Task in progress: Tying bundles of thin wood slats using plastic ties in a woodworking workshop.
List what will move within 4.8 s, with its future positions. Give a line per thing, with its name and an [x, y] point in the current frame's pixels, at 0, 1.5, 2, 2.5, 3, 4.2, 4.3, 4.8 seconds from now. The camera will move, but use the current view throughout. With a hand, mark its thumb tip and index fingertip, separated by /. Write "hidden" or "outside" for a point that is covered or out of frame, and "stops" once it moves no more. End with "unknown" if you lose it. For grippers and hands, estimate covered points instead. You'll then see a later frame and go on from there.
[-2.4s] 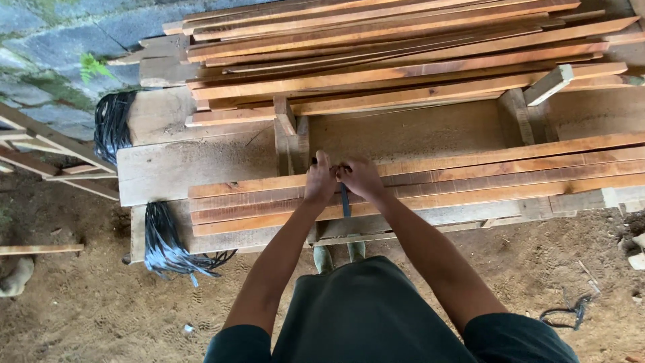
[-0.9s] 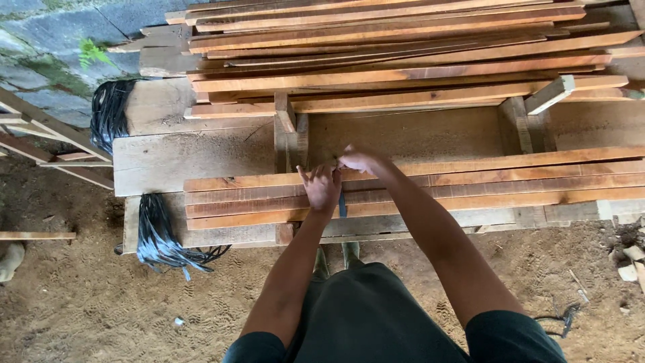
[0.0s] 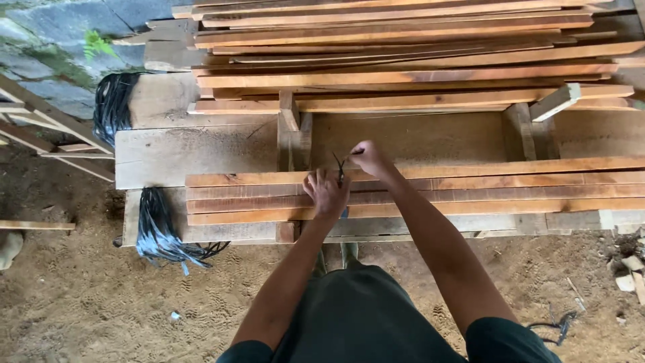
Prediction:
bundle of reddish wood slats: [427, 193] [427, 193] [427, 193] [427, 193] [427, 193] [420, 190] [422, 191] [404, 195]
black plastic tie: [342, 178] [343, 190] [344, 191] [348, 196] [344, 200] [343, 185] stops
left hand: [344, 178]/[336, 179] [337, 165]/[341, 170] [341, 172]/[343, 175] [342, 173]/[341, 184] [349, 176]/[341, 174] [283, 164]/[279, 171] [285, 167]/[280, 172] [280, 195]/[278, 172]
right hand: [351, 157]/[351, 156] [342, 138]/[342, 145] [348, 137]/[347, 143] [357, 143]/[354, 148] [349, 141]/[344, 148] [344, 146]/[352, 154] [344, 145]/[353, 158] [321, 172]/[334, 151]

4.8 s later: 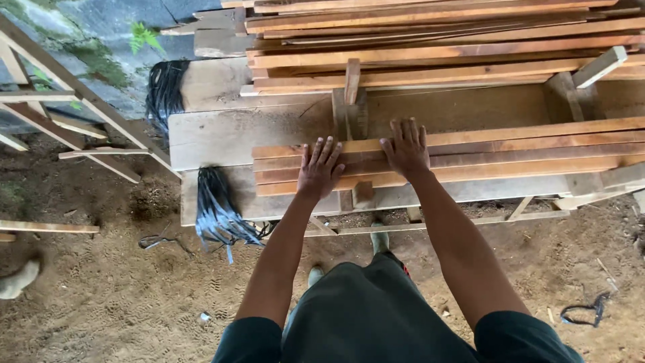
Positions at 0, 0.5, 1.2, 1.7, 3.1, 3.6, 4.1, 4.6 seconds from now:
bundle of reddish wood slats: [476, 155] [473, 159] [477, 149] [480, 146] [497, 156] stops
black plastic tie: hidden hidden hidden hidden [479, 173] [544, 137] [529, 102] [545, 85]
left hand: [343, 166]/[340, 144] [299, 194]/[302, 173] [229, 197]/[216, 200] [220, 182]/[221, 180] [426, 156]/[435, 157] [467, 123]/[472, 126] [517, 87]/[516, 88] [508, 76]/[508, 78]
right hand: [384, 141]/[395, 121] [373, 161]/[396, 136] [388, 186]/[388, 142] [386, 183]/[387, 143] [500, 188]/[487, 178] [591, 145]/[586, 143] [531, 115]/[532, 84] [558, 94]/[548, 92]

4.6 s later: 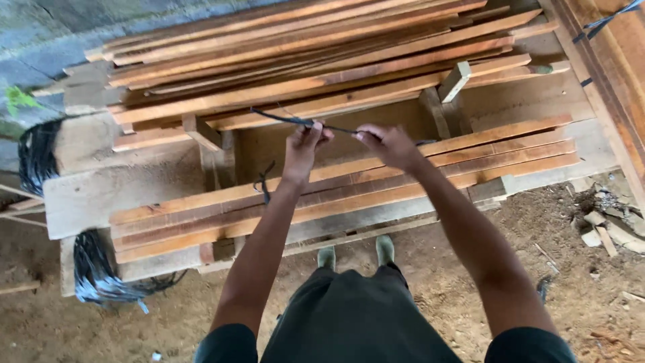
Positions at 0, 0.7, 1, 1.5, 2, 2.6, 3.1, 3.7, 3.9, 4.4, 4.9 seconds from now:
black plastic tie: [353, 132] [420, 115] [440, 116] [436, 122] [439, 123] [496, 128] [492, 128] [457, 134] [462, 147] [436, 155] [441, 163]
left hand: [317, 126]/[323, 125] [335, 113]/[336, 112] [367, 114]/[368, 114] [395, 120]/[395, 121] [369, 141]/[364, 144] [425, 220]/[421, 206] [419, 203]/[413, 200] [418, 216]/[419, 207] [416, 217]/[416, 212] [420, 221]/[418, 218] [452, 228]/[445, 227]
right hand: [361, 142]/[357, 139] [482, 115]/[477, 119] [489, 126]/[479, 116] [448, 123]/[442, 121] [445, 125]/[442, 122] [417, 150]/[411, 151] [414, 151]/[409, 154] [423, 140]/[424, 147] [428, 144]/[430, 147] [444, 173]/[441, 177] [447, 185]/[439, 167]

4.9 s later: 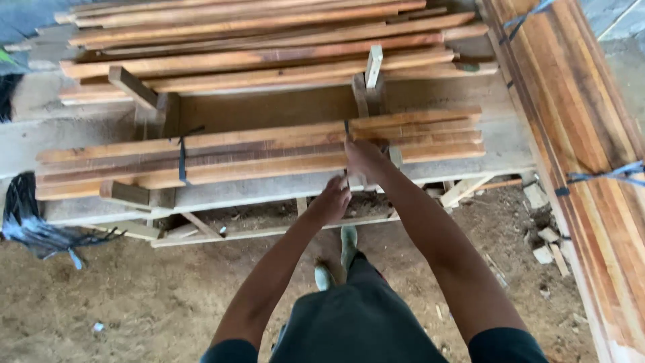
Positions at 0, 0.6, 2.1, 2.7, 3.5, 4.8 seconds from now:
left hand: [351, 194]/[347, 194] [343, 148]/[353, 151] [335, 106]/[333, 109] [343, 109]/[337, 110] [348, 112]/[336, 116] [343, 115]/[346, 129]
right hand: [354, 155]/[350, 139] [355, 113]/[346, 112] [356, 86]/[350, 91] [348, 105]/[349, 111] [348, 94]/[346, 98] [351, 104]/[351, 102]

